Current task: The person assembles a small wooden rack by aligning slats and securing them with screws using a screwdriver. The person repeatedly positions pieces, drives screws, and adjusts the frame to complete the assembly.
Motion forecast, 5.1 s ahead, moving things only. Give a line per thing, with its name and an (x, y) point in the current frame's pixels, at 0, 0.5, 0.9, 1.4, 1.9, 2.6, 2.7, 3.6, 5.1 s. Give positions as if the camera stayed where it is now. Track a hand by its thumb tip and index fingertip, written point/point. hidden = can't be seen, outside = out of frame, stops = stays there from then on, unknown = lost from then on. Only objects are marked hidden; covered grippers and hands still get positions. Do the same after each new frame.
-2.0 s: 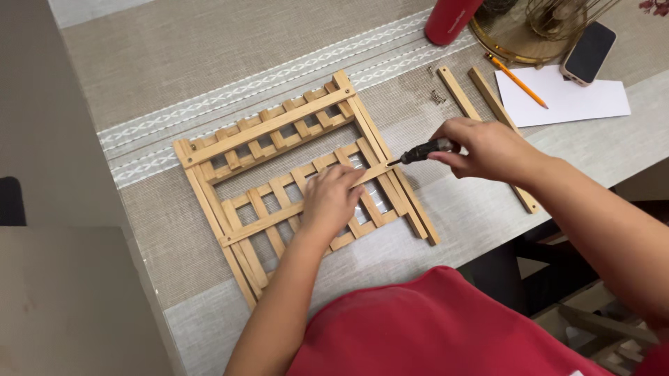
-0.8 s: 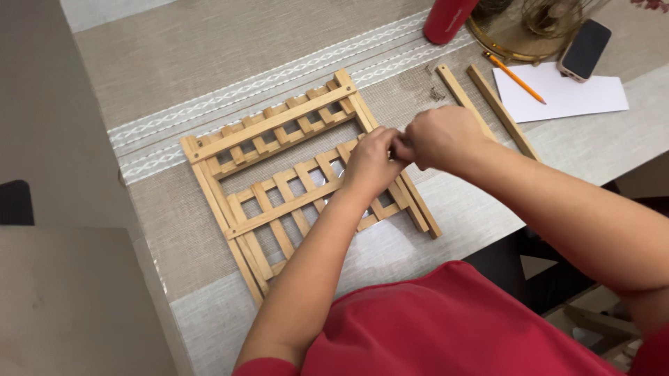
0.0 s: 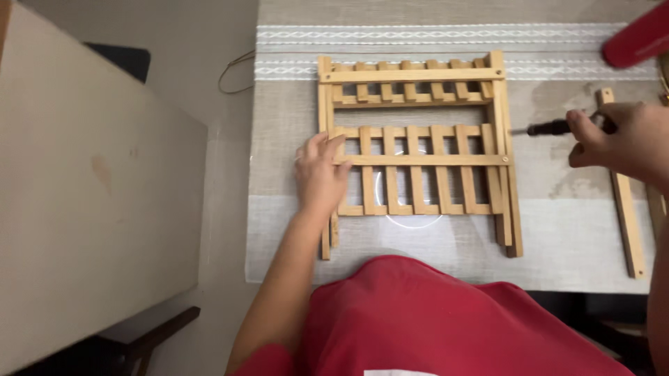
black screwdriver: (554, 127) (430, 137) (416, 145) (410, 148) (410, 148) (410, 148) (410, 148) (410, 148) (352, 154)
left hand: (351, 164)/(343, 137) (335, 187)/(327, 173) (331, 193)/(322, 178) (339, 196)/(336, 189) (323, 194)/(313, 182) (315, 184)/(310, 174) (315, 182)/(310, 172) (317, 179)/(311, 171) (331, 177)/(327, 173)
right hand: (566, 133)/(592, 152) (445, 146)/(455, 145) (409, 176)/(409, 141) (348, 195)/(333, 173) (338, 187)/(340, 182) (322, 176)/(331, 178) (320, 176)/(329, 176) (325, 173)/(331, 173) (373, 156)/(356, 139)

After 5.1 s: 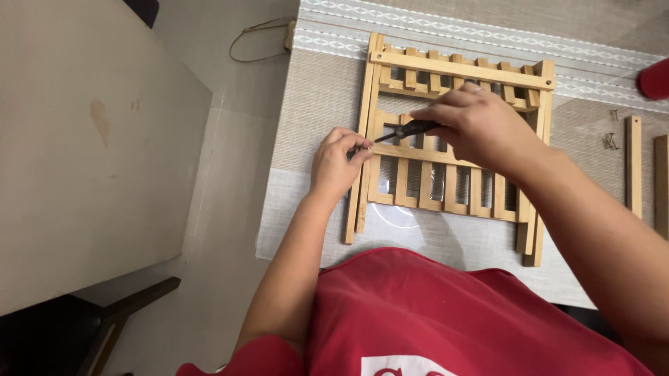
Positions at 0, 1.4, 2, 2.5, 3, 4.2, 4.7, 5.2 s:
black screwdriver: (413, 128) (378, 128) (387, 125) (383, 126) (378, 123) (375, 130) (379, 132) (395, 128)
left hand: (373, 152)/(368, 147) (373, 140)/(375, 126) (380, 142)/(388, 111) (375, 135)/(384, 115) (377, 133)/(382, 107) (383, 142)/(370, 105) (374, 137)/(379, 122) (384, 142)/(387, 123)
right hand: (432, 134)/(418, 113) (392, 134)/(379, 116) (377, 136)/(394, 111) (381, 138)/(386, 115) (392, 135)/(382, 109) (380, 137)/(386, 122) (390, 138)/(379, 119) (392, 148)/(393, 124)

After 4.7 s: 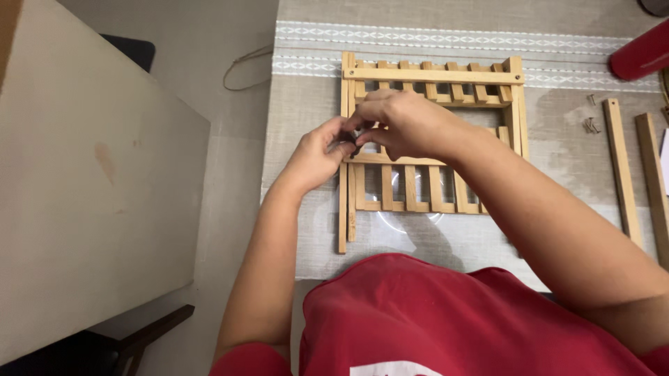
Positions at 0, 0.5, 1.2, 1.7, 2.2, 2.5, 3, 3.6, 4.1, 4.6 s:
wooden slatted rack: (434, 146) (434, 146) (434, 146) (434, 146) (434, 146) (434, 146) (434, 146) (434, 146) (434, 146) (410, 150)
black screwdriver: (353, 139) (367, 133) (360, 136) (356, 131) (364, 142) (372, 119) (361, 127) (357, 131) (620, 117) (595, 167)
left hand: (351, 144)/(355, 130) (361, 148)/(362, 130) (360, 148)/(363, 131) (356, 141)/(361, 127) (366, 151)/(366, 133) (369, 145)/(365, 127) (367, 145)/(364, 126) (355, 144)/(367, 118) (472, 148)/(470, 122) (550, 136)/(508, 109)
right hand: (363, 144)/(351, 126) (364, 153)/(362, 130) (366, 144)/(362, 132) (363, 138)/(364, 121) (367, 151)/(357, 135) (352, 122)/(378, 109) (355, 135)/(362, 117) (362, 146)/(367, 127) (605, 120)/(615, 107) (591, 174)/(607, 156)

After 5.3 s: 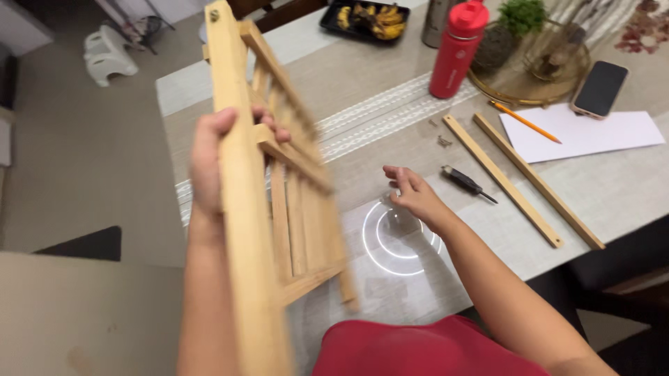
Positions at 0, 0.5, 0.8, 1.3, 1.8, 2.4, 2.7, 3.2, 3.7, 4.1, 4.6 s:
wooden slatted rack: (280, 193) (331, 221) (338, 221) (341, 223) (349, 225) (334, 217) stops
wooden slat with end holes: (503, 181) (503, 181) (503, 181) (491, 165) (384, 160) (318, 190) (320, 190) (319, 195) (321, 191) (321, 191) (318, 184)
small metal screw: hidden hidden hidden hidden hidden hidden hidden (440, 146) (395, 153) stops
left hand: (229, 108)/(263, 108) (236, 218)/(262, 207) (262, 217)/(265, 225) (263, 218)/(262, 221) (267, 225)/(254, 221) (258, 223)/(230, 209) (350, 183)/(349, 170) (376, 175)/(376, 162) (378, 168)/(379, 159) (375, 163)/(379, 158) (373, 162)/(380, 156)
right hand: (395, 174)/(384, 169) (400, 193)/(407, 168) (407, 189)/(408, 166) (492, 178)/(498, 159) (390, 176)/(377, 157) (407, 164)/(404, 150) (448, 174)/(454, 156) (446, 154)/(448, 146) (400, 154)/(398, 149) (394, 145)/(395, 141) (394, 148)/(395, 147)

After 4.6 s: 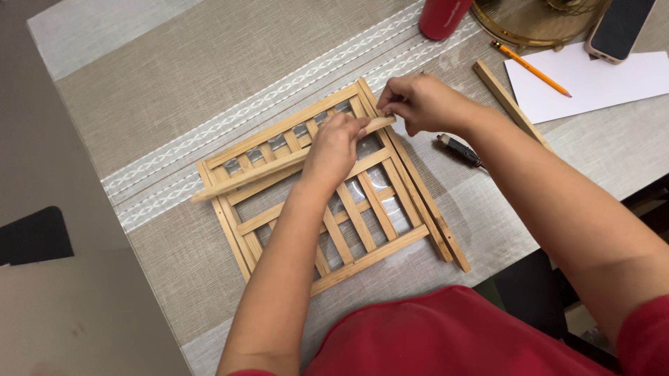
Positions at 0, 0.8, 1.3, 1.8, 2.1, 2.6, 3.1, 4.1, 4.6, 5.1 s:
black screwdriver: (460, 150) (460, 150) (460, 150) (453, 140) (454, 97) (399, 90) (381, 97) (382, 106) stops
left hand: (360, 131)/(368, 121) (359, 128)/(364, 120) (372, 138)/(372, 122) (382, 124)/(378, 122) (390, 129)/(383, 116) (389, 126)/(384, 118) (387, 124)/(383, 117) (393, 118)/(384, 97) (390, 115)/(387, 89) (388, 121)/(389, 87)
right hand: (386, 111)/(386, 109) (388, 123)/(381, 116) (403, 131)/(385, 122) (448, 154)/(446, 118) (450, 118)/(455, 81) (404, 101)/(415, 59) (400, 100)/(393, 74) (384, 99)/(412, 85) (377, 93)/(399, 79) (377, 96)/(402, 82)

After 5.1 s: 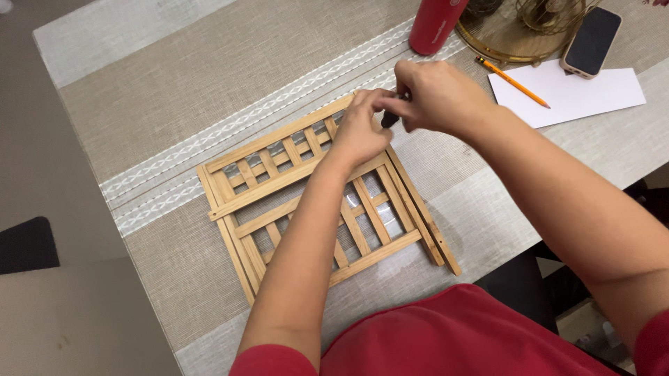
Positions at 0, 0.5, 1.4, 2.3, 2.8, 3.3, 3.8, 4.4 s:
wooden slatted rack: (314, 198) (314, 198) (314, 198) (314, 198) (314, 198) (314, 198) (314, 198) (326, 211)
black screwdriver: (392, 113) (391, 110) (390, 109) (386, 116) (511, 91) (482, 141) (437, 158) (423, 172)
small metal screw: hidden hidden hidden hidden hidden (420, 113) (306, 152) (259, 201)
left hand: (390, 131)/(391, 98) (397, 125)/(395, 99) (393, 121)/(392, 106) (389, 131)/(391, 99) (411, 128)/(418, 123) (414, 118)/(416, 113) (303, 152)/(298, 144) (242, 200)/(244, 197)
right hand: (381, 106)/(405, 93) (385, 111)/(407, 95) (394, 118)/(396, 97) (388, 124)/(390, 102) (526, 72)/(534, 68) (474, 117)/(476, 109) (423, 139)/(424, 130) (408, 153)/(413, 142)

